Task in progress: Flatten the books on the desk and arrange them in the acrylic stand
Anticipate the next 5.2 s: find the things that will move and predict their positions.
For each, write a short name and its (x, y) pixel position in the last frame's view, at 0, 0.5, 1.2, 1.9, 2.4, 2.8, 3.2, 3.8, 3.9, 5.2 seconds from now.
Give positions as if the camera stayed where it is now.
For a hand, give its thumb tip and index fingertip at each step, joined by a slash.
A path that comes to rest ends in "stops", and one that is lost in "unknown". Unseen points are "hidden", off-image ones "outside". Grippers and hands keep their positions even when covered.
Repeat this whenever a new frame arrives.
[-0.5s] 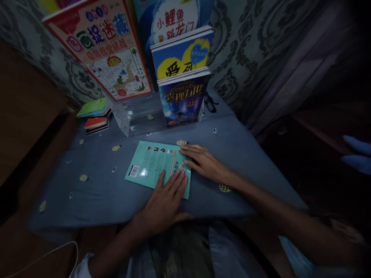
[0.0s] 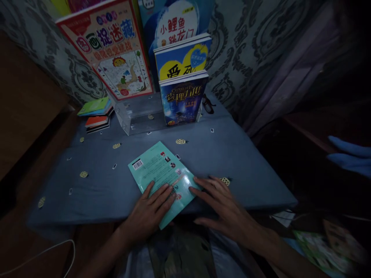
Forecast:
teal Journey to the West book: (164, 181) (163, 176) (174, 156) (177, 158) (177, 159) (176, 160) (177, 160) (175, 160) stops
left hand: (169, 214)/(177, 195) (169, 217)/(178, 190) (152, 181)/(174, 168) (157, 153)/(156, 139) (169, 149)/(165, 136) (183, 146)/(180, 133) (190, 138)/(190, 130) (189, 137)/(191, 131) (190, 140)/(191, 132) (205, 192)/(207, 168)
right hand: (195, 217)/(188, 189) (198, 190)/(188, 184) (205, 182)/(194, 178) (182, 150)/(178, 145) (182, 149)/(177, 143) (183, 149)/(177, 143) (184, 148)/(177, 141) (185, 149)/(181, 136) (186, 150)/(182, 139) (204, 196)/(197, 175)

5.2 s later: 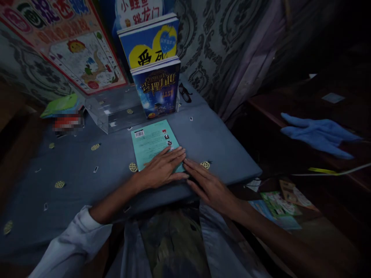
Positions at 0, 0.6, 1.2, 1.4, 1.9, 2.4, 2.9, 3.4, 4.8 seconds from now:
teal Journey to the West book: (157, 150) (157, 150) (154, 152) (153, 153) (151, 147) (157, 151) (160, 152) (162, 153) (152, 132)
left hand: (188, 178)/(189, 155) (200, 204)/(192, 169) (173, 210)/(164, 183) (161, 211)/(155, 190) (158, 206)/(153, 189) (151, 187)/(148, 172) (145, 156)/(142, 143) (148, 136)/(147, 127) (112, 140)/(138, 134)
right hand: (189, 181)/(180, 163) (200, 187)/(187, 177) (172, 188)/(157, 181) (154, 199)/(137, 190) (140, 188)/(133, 182) (133, 148)/(128, 146) (140, 136)/(134, 133) (163, 133)/(157, 126) (175, 130)/(176, 137)

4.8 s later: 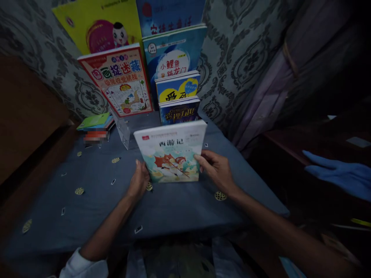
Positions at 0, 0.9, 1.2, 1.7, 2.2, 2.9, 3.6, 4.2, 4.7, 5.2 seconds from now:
teal Journey to the West book: (172, 154) (177, 174) (177, 175) (176, 176) (175, 177) (175, 175) (174, 175) (172, 166) (171, 164) (169, 164)
left hand: (138, 156)/(158, 154) (160, 166)/(153, 154) (161, 160)/(158, 150) (178, 155)/(180, 147) (181, 152)/(186, 146) (186, 165)/(193, 158) (198, 200)/(206, 188) (188, 192)/(202, 183) (189, 195)/(197, 181) (170, 212)/(168, 190)
right hand: (194, 155)/(193, 162) (186, 163)/(181, 158) (185, 163)/(180, 157) (185, 163)/(179, 155) (185, 163)/(179, 155) (192, 174)/(184, 165) (208, 211)/(196, 196) (205, 193)/(193, 191) (203, 193)/(190, 184) (193, 199)/(182, 189)

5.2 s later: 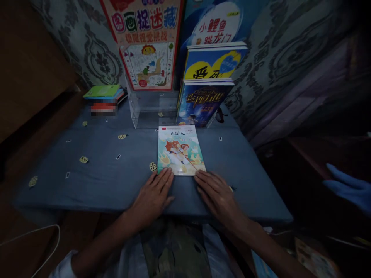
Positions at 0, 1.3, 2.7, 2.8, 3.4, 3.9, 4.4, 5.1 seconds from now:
teal Journey to the West book: (180, 150) (181, 151) (173, 157) (171, 158) (162, 137) (140, 31) outside (143, 8)
left hand: (173, 195)/(175, 175) (165, 151)/(164, 140) (161, 125)/(163, 131) (160, 126)/(162, 131) (150, 112)/(148, 110) (117, 2)/outside outside outside
right hand: (199, 188)/(190, 176) (187, 141)/(185, 132) (183, 134)/(180, 134) (182, 132)/(176, 136) (180, 106)/(171, 113) outside outside outside

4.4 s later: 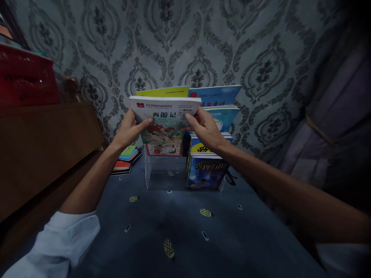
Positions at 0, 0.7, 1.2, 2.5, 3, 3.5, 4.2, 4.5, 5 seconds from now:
teal Journey to the West book: (165, 124) (166, 127) (166, 126) (165, 127) (165, 129) (164, 135) stops
left hand: (152, 118)/(148, 104) (156, 123)/(152, 110) (156, 122)/(151, 109) (153, 122)/(150, 115) (151, 123)/(141, 104) (146, 124)/(149, 113) (144, 120)/(139, 111) (143, 115)/(143, 115) (143, 114)/(142, 115)
right hand: (184, 114)/(178, 106) (182, 117)/(177, 111) (182, 114)/(177, 108) (177, 117)/(175, 113) (188, 116)/(183, 104) (185, 120)/(176, 114) (181, 115)/(175, 112) (181, 115)/(175, 113) (186, 113)/(177, 111)

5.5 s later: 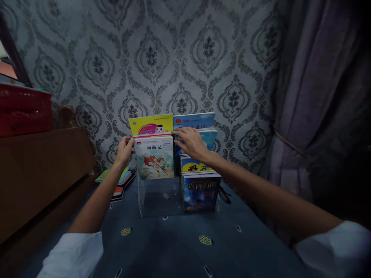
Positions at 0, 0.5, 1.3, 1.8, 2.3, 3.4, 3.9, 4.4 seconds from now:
small lime-green booklet: (104, 176) (104, 176) (104, 176) (104, 176) hidden (110, 194) (117, 242) (175, 276)
left hand: (134, 138)/(134, 141) (135, 140)/(138, 136) (133, 144)/(136, 136) (117, 186)/(115, 182) unknown
right hand: (175, 140)/(171, 135) (174, 136)/(170, 133) (173, 137)/(170, 132) (158, 241)/(147, 246) (157, 248)/(145, 239) (157, 249)/(147, 250) (153, 252)/(143, 251) outside/(134, 266)

